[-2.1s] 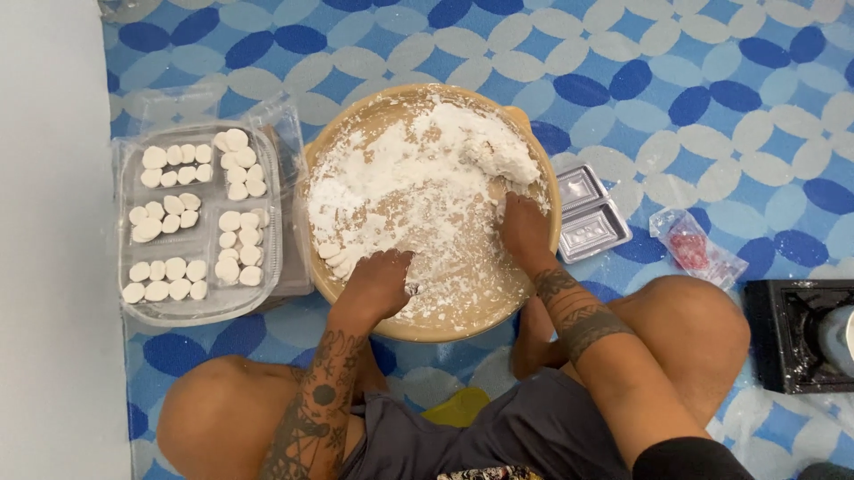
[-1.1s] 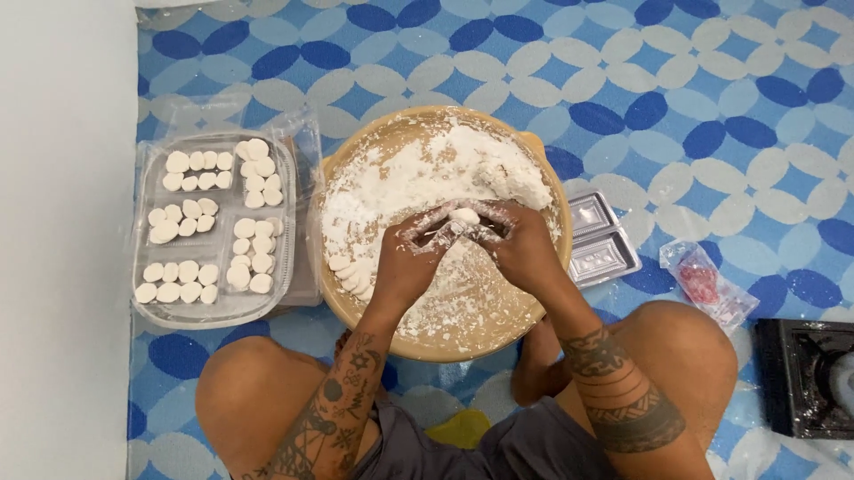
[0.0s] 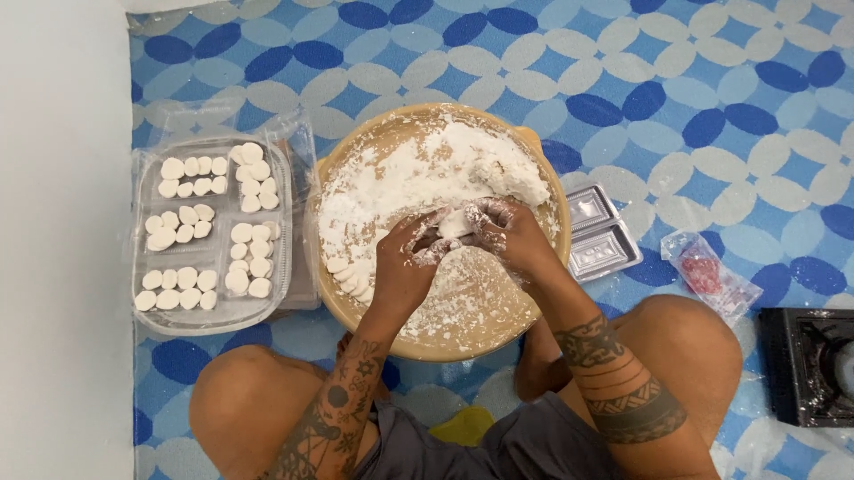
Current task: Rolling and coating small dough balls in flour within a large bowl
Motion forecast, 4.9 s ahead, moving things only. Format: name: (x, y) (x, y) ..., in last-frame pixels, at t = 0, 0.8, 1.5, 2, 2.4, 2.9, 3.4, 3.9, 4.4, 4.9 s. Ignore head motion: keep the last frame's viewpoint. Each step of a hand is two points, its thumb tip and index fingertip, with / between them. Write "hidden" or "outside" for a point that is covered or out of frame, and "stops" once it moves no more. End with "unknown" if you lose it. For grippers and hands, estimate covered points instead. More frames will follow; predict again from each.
small white dough ball: (454, 224) (445, 240) (423, 255) (424, 258) (418, 258) (436, 255) (466, 245) (463, 229) (444, 226) (458, 231)
large flour-coated dough lump: (510, 175) (510, 175) (505, 169) (499, 180) (517, 166) (508, 219) (520, 221) stops
left hand: (450, 238)/(440, 209) (449, 246)/(447, 227) (430, 264)/(429, 247) (432, 265)/(428, 247) (426, 267)/(422, 248) (436, 266)/(435, 245) (459, 262)/(459, 234) (453, 251)/(450, 220) (428, 250)/(432, 224) (442, 255)/(454, 227)
right hand: (476, 215)/(473, 203) (464, 238)/(464, 233) (538, 173)/(537, 166) (521, 211)/(533, 183) (524, 188)/(539, 172) (515, 253)/(537, 222) (495, 235)/(485, 227) (476, 232)/(474, 222) (448, 226)/(448, 220) (468, 233)/(462, 219)

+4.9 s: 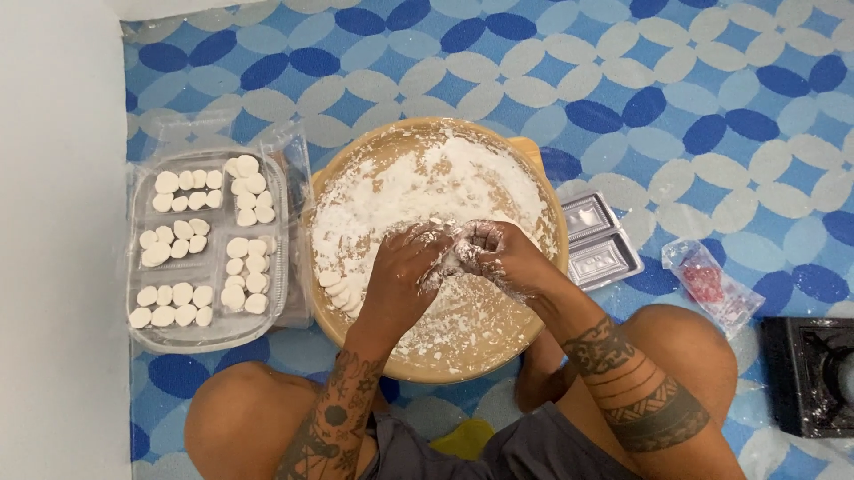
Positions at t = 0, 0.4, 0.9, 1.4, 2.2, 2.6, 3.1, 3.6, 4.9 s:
small white dough ball: (456, 249) (453, 254) (458, 250) (455, 263) (451, 254) (442, 247) (439, 241) (445, 248) (446, 244)
left hand: (441, 275)/(452, 247) (440, 273)/(441, 263) (457, 271)/(445, 252) (454, 269)/(438, 253) (442, 278)/(437, 263) (452, 265)/(431, 245) (432, 265)/(427, 238) (441, 266)/(431, 239) (440, 267)/(427, 233)
right hand: (467, 250)/(461, 235) (457, 251)/(453, 249) (475, 248)/(472, 236) (461, 265)/(454, 260) (468, 260)/(466, 256) (462, 246)/(458, 238) (455, 253)/(452, 231) (450, 260)/(447, 235) (465, 238)/(459, 232)

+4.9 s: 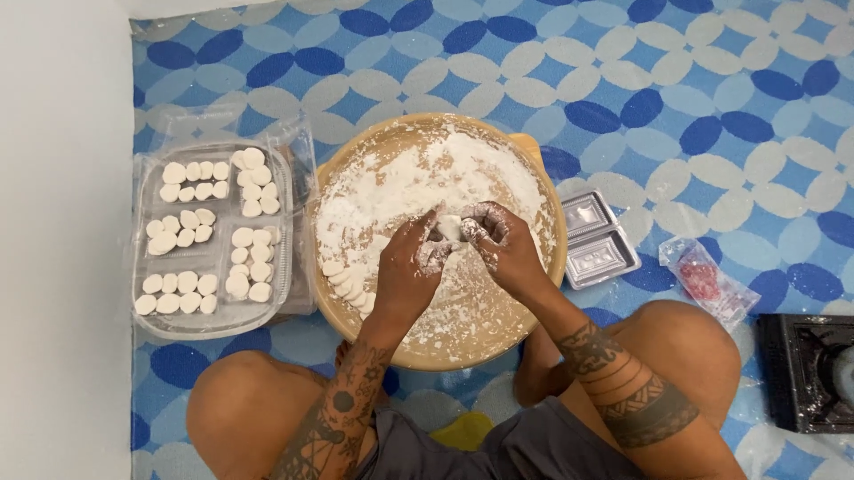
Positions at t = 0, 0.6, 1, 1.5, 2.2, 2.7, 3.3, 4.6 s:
small white dough ball: (450, 228) (456, 233) (459, 247) (457, 241) (453, 238) stops
left hand: (443, 250)/(431, 217) (440, 262)/(438, 237) (455, 266)/(453, 241) (446, 265)/(438, 245) (445, 254)/(438, 243) (439, 256)/(436, 249) (448, 260)/(442, 242) (442, 261)/(434, 248)
right hand: (468, 223)/(462, 217) (454, 241)/(454, 236) (459, 247)/(458, 245) (454, 252)/(444, 213) (455, 231)/(445, 221) (465, 230)/(454, 235) (466, 226)/(464, 229) (454, 234)/(456, 238)

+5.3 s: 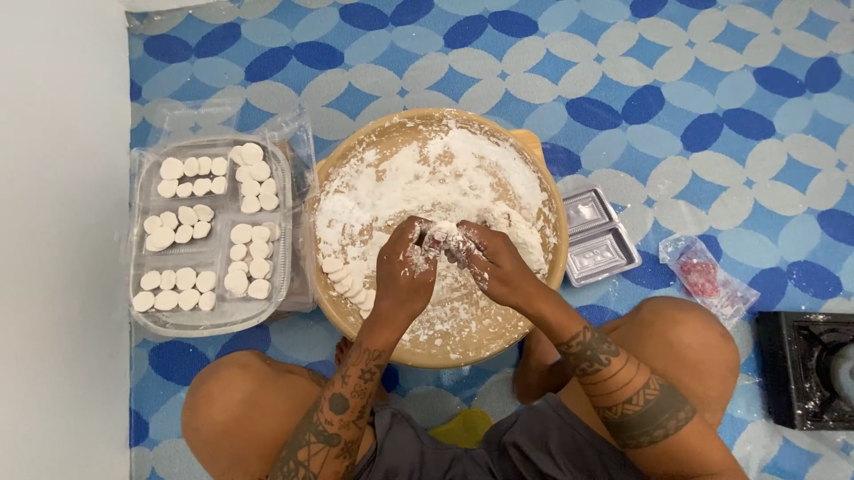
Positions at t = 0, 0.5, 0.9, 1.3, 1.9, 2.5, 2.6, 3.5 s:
small white dough ball: (444, 235) (446, 242) (445, 253) (452, 239) (451, 233) (447, 238) (446, 245) (450, 236)
left hand: (429, 240)/(433, 233) (423, 249)/(432, 260) (435, 238)/(438, 252) (436, 245)/(437, 254) (429, 248)/(431, 253) (421, 241)/(428, 240) (424, 242)/(430, 250) (450, 256)/(427, 217)
right hand: (455, 239)/(452, 254) (443, 254)/(446, 262) (435, 266)/(428, 270) (456, 246)/(449, 258) (460, 225)/(456, 247) (444, 247)/(450, 250) (441, 259)/(448, 258) (454, 231)/(466, 243)

